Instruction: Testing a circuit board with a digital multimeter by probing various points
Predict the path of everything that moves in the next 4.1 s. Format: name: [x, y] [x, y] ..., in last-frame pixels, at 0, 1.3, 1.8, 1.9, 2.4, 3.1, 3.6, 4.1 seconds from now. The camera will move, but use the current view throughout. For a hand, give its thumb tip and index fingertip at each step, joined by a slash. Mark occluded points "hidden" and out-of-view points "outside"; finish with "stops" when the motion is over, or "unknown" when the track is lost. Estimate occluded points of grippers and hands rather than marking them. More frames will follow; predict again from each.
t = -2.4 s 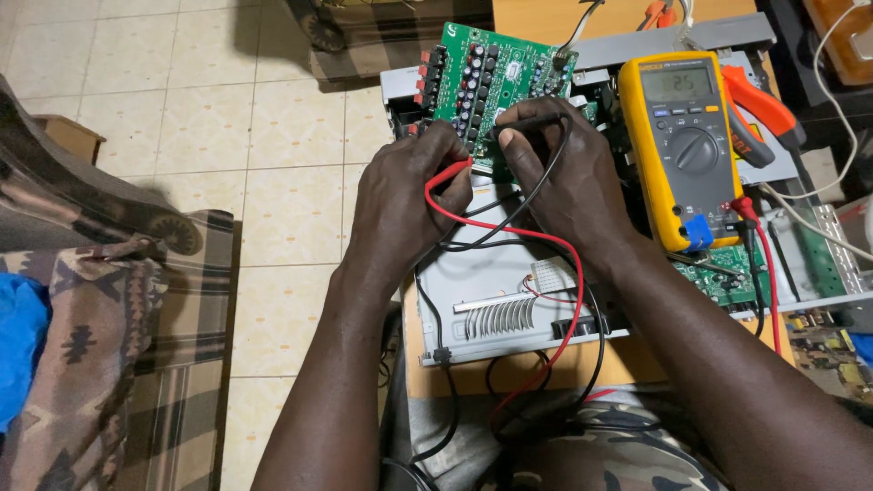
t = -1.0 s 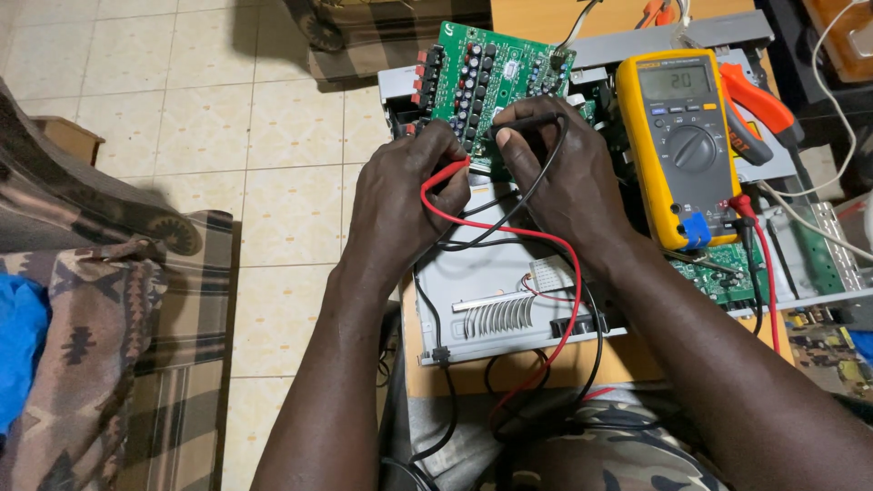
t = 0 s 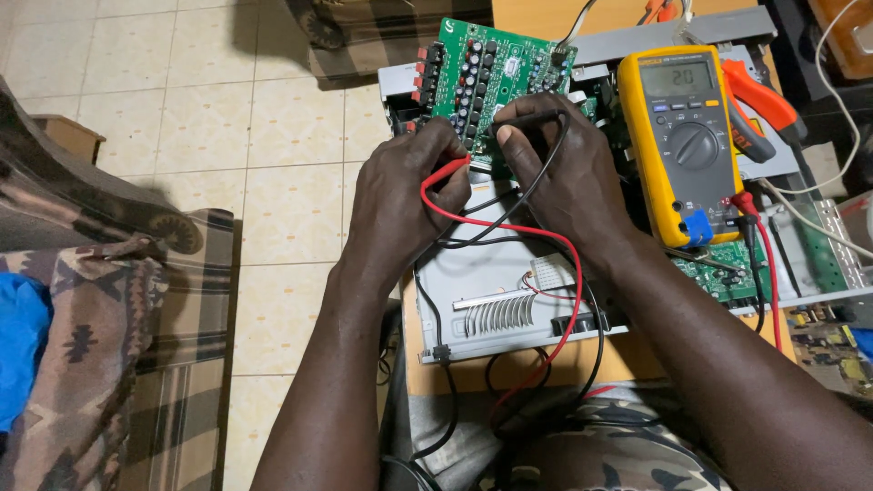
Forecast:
left hand: [464, 170]/[462, 164] [461, 174]/[454, 168] [461, 174]/[455, 168] [463, 173]/[453, 169] [462, 176]/[455, 169] [449, 172]/[442, 168] stops

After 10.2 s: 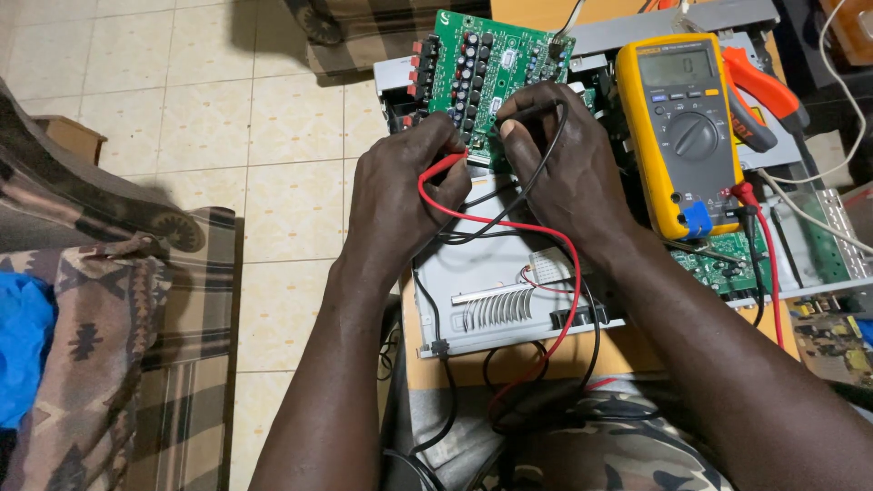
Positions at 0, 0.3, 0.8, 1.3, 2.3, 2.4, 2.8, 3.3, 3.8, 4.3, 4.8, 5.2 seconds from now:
black multimeter probe: [529, 110] [530, 110] [530, 112] [526, 114] [524, 113] [524, 114] [524, 114] [534, 112] [536, 111] [535, 112] [536, 113] [540, 133]
right hand: [510, 122]/[506, 116] [509, 122]/[505, 119] [511, 123]/[508, 118] [500, 125]/[497, 115] [501, 123]/[498, 115] [501, 125]/[498, 115] [501, 125]/[498, 115] [512, 123]/[509, 117] [514, 122]/[510, 118] [514, 122]/[510, 120] [514, 121]/[511, 117] [512, 136]/[521, 127]

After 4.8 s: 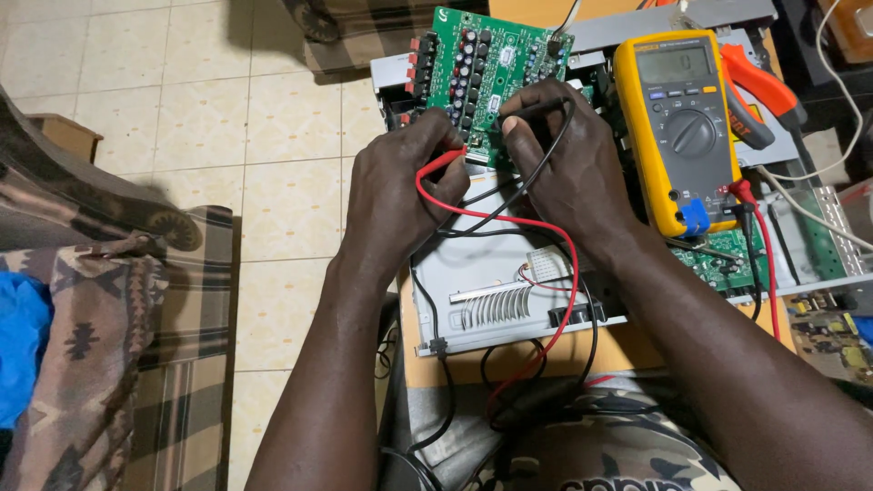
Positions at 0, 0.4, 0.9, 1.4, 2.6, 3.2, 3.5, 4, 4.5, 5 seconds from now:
black multimeter probe: [533, 109] [537, 130] [541, 142] [541, 141] [536, 140] [534, 106] stops
left hand: [454, 166]/[451, 162] [458, 164]/[456, 153] [469, 162]/[469, 156] stops
right hand: [512, 118]/[508, 114] [510, 133]/[518, 123] [517, 145]/[526, 136] [516, 140]/[524, 135] [506, 142]/[516, 135] [511, 119]/[510, 109] stops

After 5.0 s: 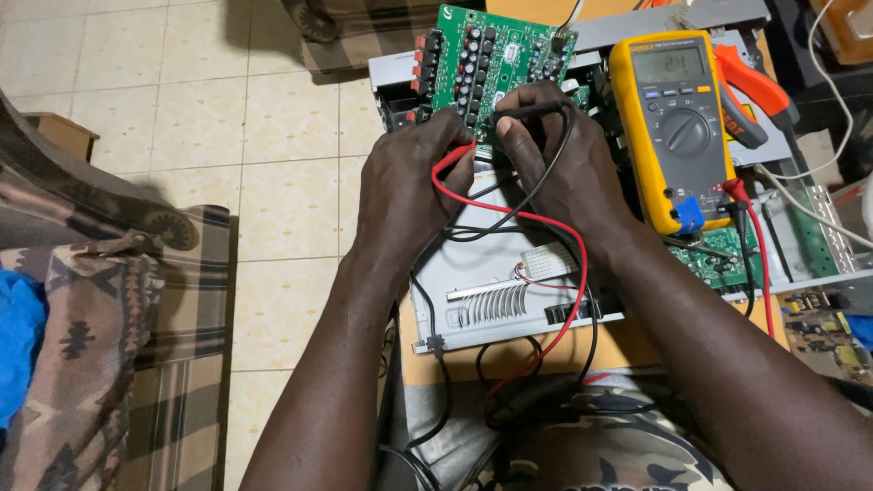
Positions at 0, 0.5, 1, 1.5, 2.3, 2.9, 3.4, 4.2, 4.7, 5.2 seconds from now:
red multimeter probe: [456, 154] [455, 154] [457, 153] [456, 154] [458, 145] [458, 142] [465, 133] [548, 192] [518, 212] [487, 228]
black multimeter probe: [529, 109] [529, 109] [531, 109] [536, 106] [585, 106] [607, 159] [657, 191] [609, 182] [572, 198] [547, 211]
left hand: [466, 160]/[464, 150] [466, 161]/[464, 149] [467, 158]/[465, 148] [467, 160]/[463, 151] [472, 138]/[467, 143] [460, 139]/[465, 139] [475, 127]/[470, 124] [570, 197]/[559, 168] [429, 111]/[422, 111] [446, 108]/[418, 82]
right hand: [505, 121]/[502, 112] [503, 120]/[502, 113] [506, 121]/[505, 111] [509, 119]/[508, 111] [555, 107]/[558, 100] [575, 151]/[577, 156] [632, 175]/[625, 164] [569, 197]/[570, 166] [557, 213]/[540, 195] [515, 239]/[522, 217]

